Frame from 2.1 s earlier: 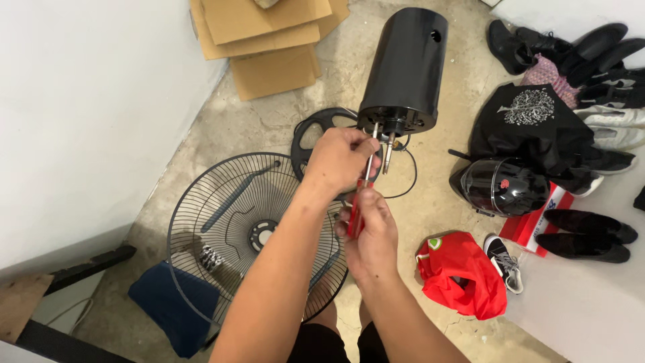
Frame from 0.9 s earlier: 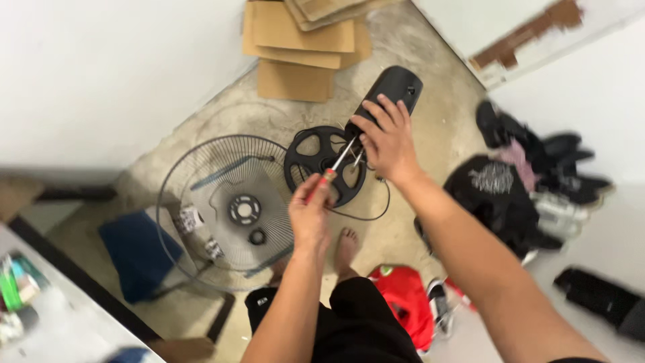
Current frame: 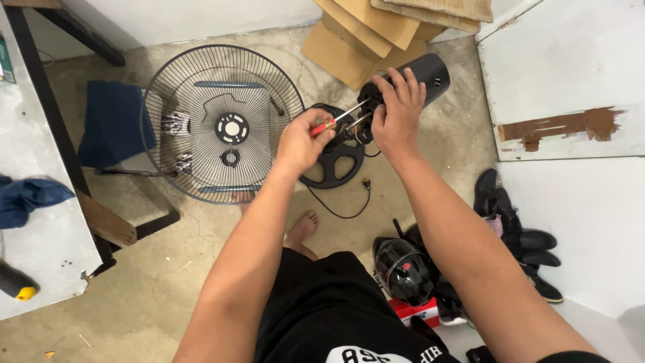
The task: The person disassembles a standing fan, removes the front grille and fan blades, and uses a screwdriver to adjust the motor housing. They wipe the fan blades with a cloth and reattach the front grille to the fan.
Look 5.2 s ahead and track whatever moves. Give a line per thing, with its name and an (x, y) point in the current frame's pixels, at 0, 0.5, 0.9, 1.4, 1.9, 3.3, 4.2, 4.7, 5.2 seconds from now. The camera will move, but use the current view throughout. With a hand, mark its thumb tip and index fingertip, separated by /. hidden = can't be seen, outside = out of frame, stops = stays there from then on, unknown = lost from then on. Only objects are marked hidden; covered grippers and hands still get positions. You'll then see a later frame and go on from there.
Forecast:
red-handled screwdriver: (333, 122) (340, 117) (338, 127) (340, 115) (341, 120) (341, 120) (345, 125) (336, 118) (349, 127)
left hand: (332, 120)/(329, 125) (333, 123)/(337, 135) (330, 122)/(338, 138) (333, 115)/(336, 123) (334, 121)/(338, 121) (333, 119)/(337, 128) (337, 120)/(346, 136) (333, 119)/(336, 127) (344, 124)/(349, 137)
right hand: (383, 108)/(378, 79) (380, 99)/(386, 77) (367, 97)/(381, 69) (372, 101)/(385, 72) (375, 105)/(386, 75) (377, 105)/(387, 78) (379, 107)/(389, 78) (382, 116)/(388, 73) (390, 115)/(384, 74)

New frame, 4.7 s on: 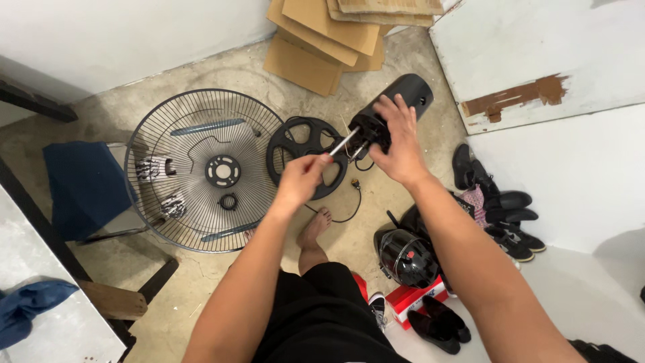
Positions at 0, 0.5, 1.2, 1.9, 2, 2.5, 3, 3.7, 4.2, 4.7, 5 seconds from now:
red-handled screwdriver: (331, 154) (345, 162) (347, 164) (345, 178) (346, 175) (346, 176) (344, 176) (346, 178) (301, 173) (72, 266) (16, 303)
left hand: (329, 157)/(330, 161) (342, 161)/(346, 170) (340, 160)/(350, 174) (340, 173)/(349, 186) (341, 170)/(350, 184) (342, 169)/(350, 184) (337, 168)/(352, 183) (355, 181)/(347, 181) (310, 172)/(302, 180) (109, 256)/(101, 256) (45, 290)/(54, 296)
right hand: (376, 146)/(377, 107) (383, 144)/(373, 109) (381, 143)/(373, 108) (395, 150)/(372, 103) (395, 151)/(373, 103) (393, 151)/(372, 103) (392, 151)/(371, 104) (393, 149)/(374, 104) (355, 133)/(359, 88) (246, 213)/(242, 196) (261, 215)/(266, 208)

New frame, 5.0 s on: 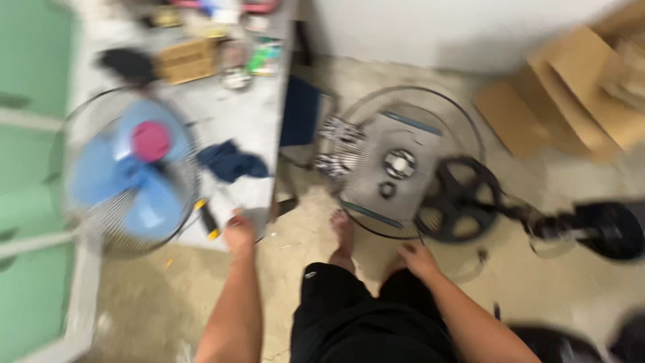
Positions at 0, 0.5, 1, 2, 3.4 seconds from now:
red-handled screwdriver: (233, 209) (227, 224) (251, 215) stops
black wire rear fan grille: (400, 163) (390, 171) (386, 163) (457, 153) (512, 197)
black plastic locking ring: (387, 190) (387, 190) (381, 199) hidden (388, 121)
left hand: (241, 209)/(240, 216) (239, 235)/(216, 224) (390, 211)/(379, 185) (367, 208)/(367, 201) (422, 132)/(414, 114)
right hand: (400, 247)/(404, 243) (401, 241)/(406, 233) (418, 247)/(425, 227) (498, 265)/(505, 242) (588, 298)/(584, 281)

